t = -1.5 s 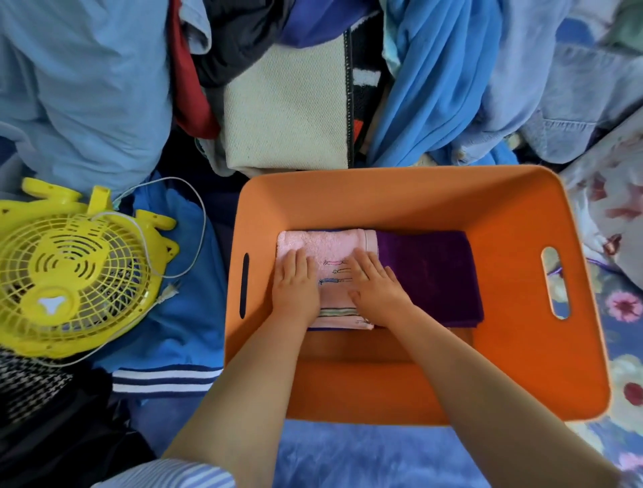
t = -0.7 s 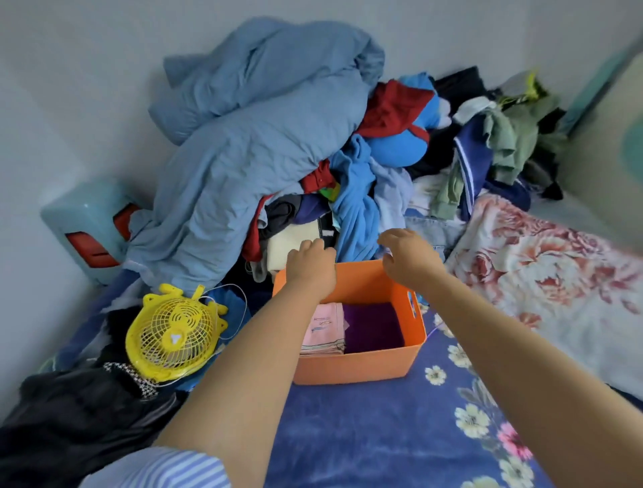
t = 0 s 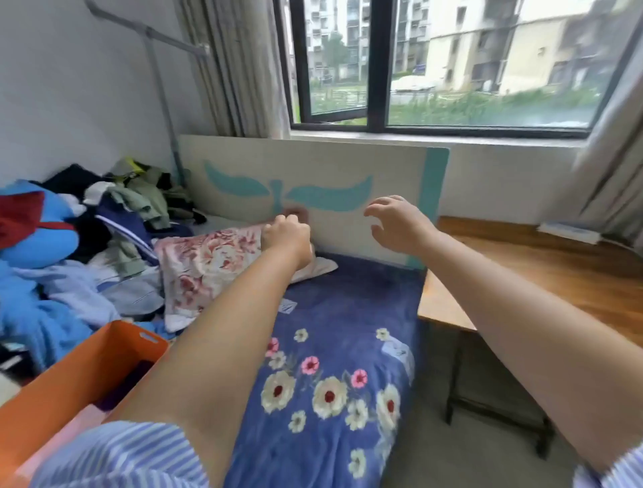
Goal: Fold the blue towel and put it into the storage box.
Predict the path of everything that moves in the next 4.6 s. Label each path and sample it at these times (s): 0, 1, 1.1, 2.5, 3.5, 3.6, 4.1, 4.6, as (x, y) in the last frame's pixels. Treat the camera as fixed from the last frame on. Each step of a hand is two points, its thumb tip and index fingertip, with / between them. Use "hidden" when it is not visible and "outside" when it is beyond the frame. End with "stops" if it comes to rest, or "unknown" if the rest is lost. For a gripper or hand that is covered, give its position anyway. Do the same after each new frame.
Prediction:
blue towel: hidden outside outside outside outside outside (590, 243) (530, 266)
left hand: (301, 237)/(297, 230) outside outside outside outside outside (559, 188)/(554, 192) (528, 250)/(524, 254)
right hand: (374, 223)/(362, 212) outside outside outside outside outside (623, 197)/(618, 195) (577, 268)/(571, 267)

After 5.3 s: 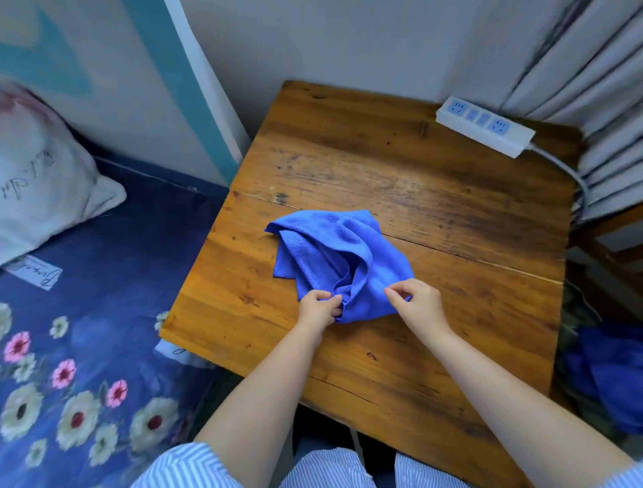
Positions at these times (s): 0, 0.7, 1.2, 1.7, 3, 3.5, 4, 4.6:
blue towel: (340, 262) (341, 252) (354, 165) (365, 160) (336, 252) (332, 274) (340, 271) (336, 249)
left hand: (340, 299)/(334, 298) (280, 230)/(280, 229) (223, 54)/(225, 53) outside (235, 286)/(229, 287) (247, 268)/(245, 271) (308, 194)/(315, 191) (292, 190)/(287, 182)
right hand: (388, 291)/(387, 294) (417, 227)/(415, 228) (576, 106)/(570, 102) (609, 23)/(598, 25) (423, 339)/(422, 335) (420, 316)/(422, 325) (424, 226)/(417, 206) (410, 201)/(407, 200)

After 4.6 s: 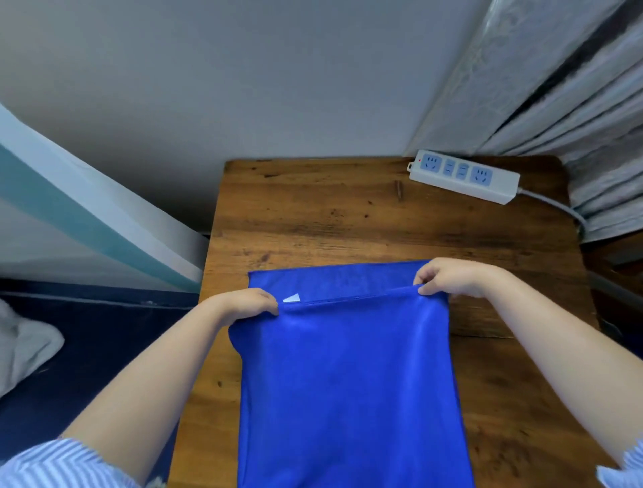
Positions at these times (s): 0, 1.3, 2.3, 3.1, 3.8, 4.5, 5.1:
blue towel: (352, 380) (351, 363) (388, 361) (410, 417) (368, 268) (364, 382) (362, 386)
left hand: (276, 314)/(270, 315) (271, 269)/(266, 269) (124, 246)/(119, 234) (124, 327)/(177, 309) (119, 280)/(143, 250) outside/(260, 481) outside/(266, 475)
right hand: (419, 294)/(418, 301) (435, 272)/(430, 277) outside outside outside outside outside

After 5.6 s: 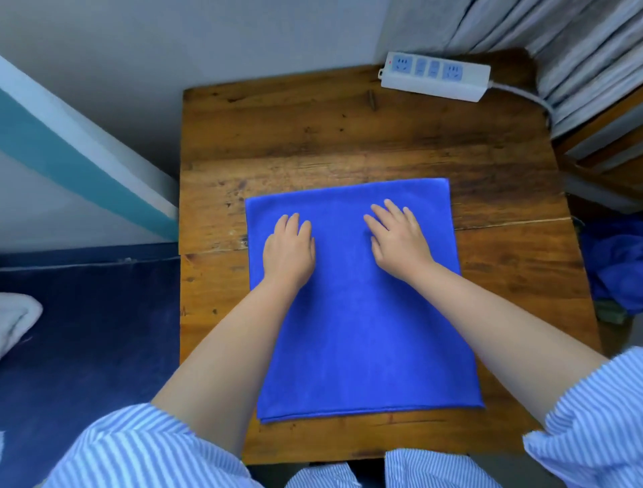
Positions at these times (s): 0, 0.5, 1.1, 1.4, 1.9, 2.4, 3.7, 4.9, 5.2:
blue towel: (359, 300) (359, 300) (359, 300) (361, 303) (367, 337) (372, 383) (359, 365) (359, 354) (359, 354)
left hand: (308, 235)/(301, 223) (308, 212)/(303, 191) (269, 207)/(270, 183) (258, 210)/(261, 202) (242, 266)/(249, 263) (252, 391)/(251, 393) (240, 434)/(250, 424) (292, 353)/(273, 320) (312, 390)/(294, 356)
right hand: (374, 235)/(367, 213) (381, 206)/(381, 178) (421, 185)/(423, 154) (429, 178)/(422, 178) (472, 243)/(461, 236) (525, 393)/(514, 400) (464, 432)/(469, 433) (416, 337)/(432, 303) (377, 389)/(382, 354)

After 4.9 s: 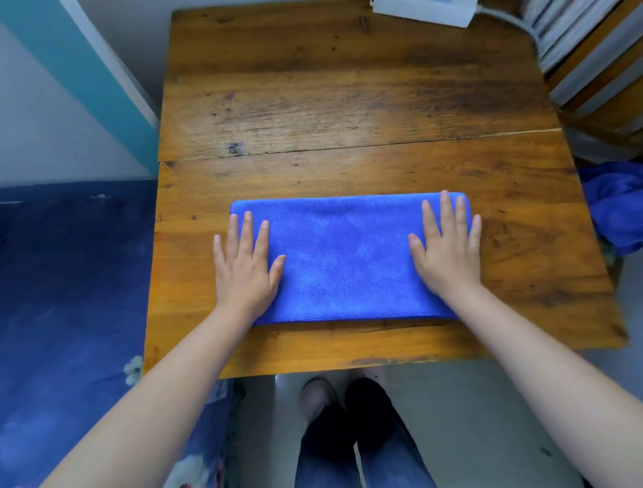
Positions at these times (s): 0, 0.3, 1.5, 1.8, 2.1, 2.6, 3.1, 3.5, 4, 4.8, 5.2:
blue towel: (349, 258) (349, 258) (378, 257) (420, 263) (430, 238) (484, 181) (484, 221) (476, 227) (467, 229) (475, 226) (475, 226)
left hand: (279, 254)/(259, 220) (299, 297)/(281, 265) (361, 250)/(365, 241) (441, 167)/(438, 143) (458, 130)/(448, 109) (456, 60)/(472, 55) (421, 204)/(434, 201) (412, 251)/(414, 247) (402, 275)/(402, 261) (445, 210)/(435, 178) (420, 186)/(395, 162)
right hand: (410, 233)/(426, 201) (370, 295)/(375, 260) (498, 255)/(496, 250) (521, 210)/(515, 204) (524, 172)/(519, 172) (581, 81)/(563, 71) (556, 231)/(526, 217) (549, 281)/(527, 285) (537, 304)/(512, 295) (467, 220)/(473, 197) (519, 207)/(538, 190)

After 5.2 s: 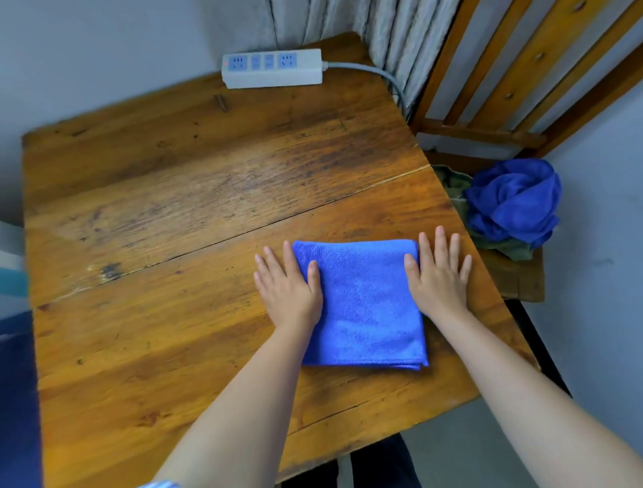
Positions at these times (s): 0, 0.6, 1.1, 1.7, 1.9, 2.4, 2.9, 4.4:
blue towel: (362, 304) (359, 313) (128, 450) hidden hidden hidden hidden outside
left hand: (306, 262)/(279, 241) (308, 271)/(308, 254) (66, 455)/(61, 429) unknown
right hand: (407, 256)/(423, 230) (384, 259)/(373, 241) (194, 328)/(168, 316) unknown

